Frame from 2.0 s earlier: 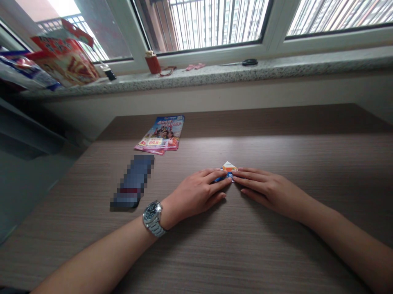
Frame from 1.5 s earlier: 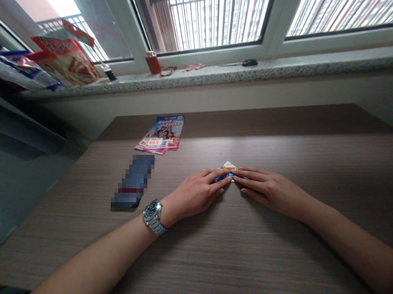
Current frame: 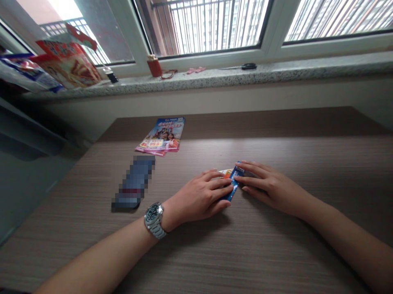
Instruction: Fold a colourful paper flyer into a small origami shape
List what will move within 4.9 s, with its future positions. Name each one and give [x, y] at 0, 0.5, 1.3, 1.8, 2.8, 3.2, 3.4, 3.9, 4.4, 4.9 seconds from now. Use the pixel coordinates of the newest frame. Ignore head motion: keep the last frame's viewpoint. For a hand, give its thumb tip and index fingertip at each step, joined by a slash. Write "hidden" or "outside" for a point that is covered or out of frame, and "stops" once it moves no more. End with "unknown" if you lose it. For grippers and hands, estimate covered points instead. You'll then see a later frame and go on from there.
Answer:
folded colourful paper flyer: [232, 180] [235, 185] [236, 187] stops
right hand: [247, 187]/[234, 181] [250, 187]/[235, 182] [244, 179]/[242, 179] [242, 176]/[242, 177] [239, 164]/[240, 166] [241, 177]/[243, 180] [242, 184]/[245, 187] [248, 199]/[249, 201] [249, 210]/[251, 213] [248, 189]/[250, 193]

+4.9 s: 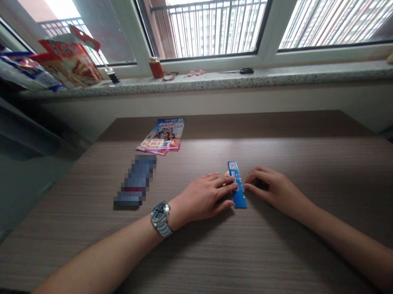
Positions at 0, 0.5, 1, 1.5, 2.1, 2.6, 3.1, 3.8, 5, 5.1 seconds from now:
left hand: [233, 204]/[240, 186] [233, 205]/[240, 187] [233, 204]/[240, 186] [233, 204]/[240, 187] [233, 204]/[239, 186] [233, 204]/[240, 187] [233, 203]/[240, 186] [233, 204]/[240, 187] [230, 195]/[240, 185] [230, 195]/[240, 186]
right hand: [247, 185]/[248, 189] [242, 177]/[244, 181] [245, 188]/[247, 191] [248, 205]/[250, 208] [242, 178]/[244, 182] [238, 163]/[241, 165] [238, 163]/[241, 166] [245, 190]/[246, 192] [239, 203]/[240, 205] [240, 203]/[241, 204]

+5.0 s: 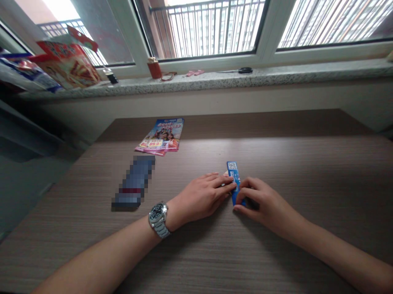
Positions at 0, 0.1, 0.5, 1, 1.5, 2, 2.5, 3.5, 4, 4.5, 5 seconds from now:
folded colourful paper flyer: [235, 183] [235, 183] [235, 185] [235, 184] [235, 185] [235, 184] [233, 184] [228, 173] stops
left hand: [229, 196]/[239, 186] [228, 196]/[238, 187] [228, 197]/[238, 189] [227, 197]/[238, 188] [227, 197]/[238, 187] [228, 197]/[238, 187] [230, 197]/[236, 187] [227, 192]/[232, 179] [227, 193]/[232, 178] [225, 190]/[229, 178] [222, 188]/[229, 177]
right hand: [237, 205]/[238, 206] [239, 204]/[240, 206] [245, 193]/[246, 195] [245, 205]/[247, 206] [244, 181]/[243, 182] [244, 176]/[233, 171] [243, 178]/[233, 172] [243, 182]/[233, 177] [241, 183]/[232, 179] stops

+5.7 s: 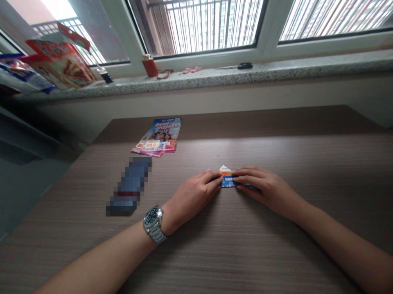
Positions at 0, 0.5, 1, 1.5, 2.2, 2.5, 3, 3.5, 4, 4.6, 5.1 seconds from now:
left hand: [221, 189]/[228, 180] [223, 190]/[229, 183] [224, 190]/[229, 183] [220, 185]/[224, 180] [220, 184]/[225, 181] [220, 187]/[228, 183] [223, 187]/[229, 184] [225, 189]/[225, 188] [221, 189]/[226, 188] [220, 188]/[225, 187] [217, 183]/[221, 183]

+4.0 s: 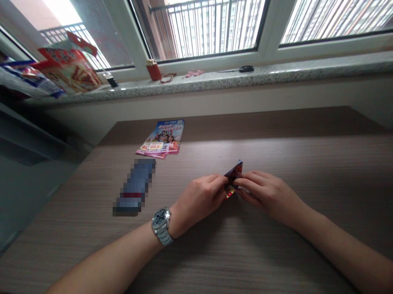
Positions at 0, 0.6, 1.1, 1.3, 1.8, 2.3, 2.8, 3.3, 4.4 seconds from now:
folded colourful paper flyer: [232, 180] [232, 180] [230, 183] [230, 183] [233, 184] [232, 189] [232, 191] [229, 188] [230, 182]
left hand: [224, 190]/[228, 188] [223, 189]/[228, 188] [220, 184]/[224, 184] [222, 185]/[224, 185] [227, 188]/[228, 189] [225, 195]/[229, 189] [225, 194]/[225, 193] [223, 190]/[225, 188] [221, 185]/[228, 168]
right hand: [239, 191]/[235, 186] [239, 192]/[235, 190] [242, 190]/[238, 191] [243, 189]/[237, 188] [241, 192]/[232, 189] [242, 193]/[235, 189] [243, 193]/[234, 189] [242, 195]/[232, 189] [239, 189]/[234, 174]

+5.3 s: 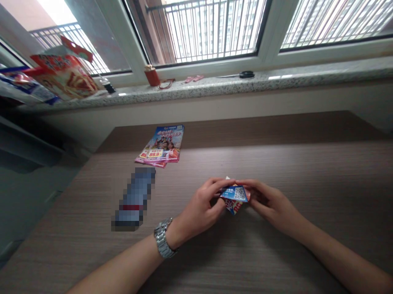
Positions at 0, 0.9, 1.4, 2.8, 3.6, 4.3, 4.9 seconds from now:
folded colourful paper flyer: [235, 196] [235, 199] [236, 206] [240, 200] [237, 193] [235, 187] [236, 196]
left hand: [225, 199]/[238, 182] [224, 186]/[226, 179] [228, 187]/[224, 192] [235, 189]/[233, 189] [231, 183]/[226, 185] [228, 186]/[217, 182] [227, 188]/[223, 186]
right hand: [247, 198]/[236, 186] [248, 200]/[234, 191] [248, 201]/[233, 195] [247, 190]/[238, 183] [252, 187]/[247, 177] [247, 187]/[243, 186] [244, 189]/[238, 184]

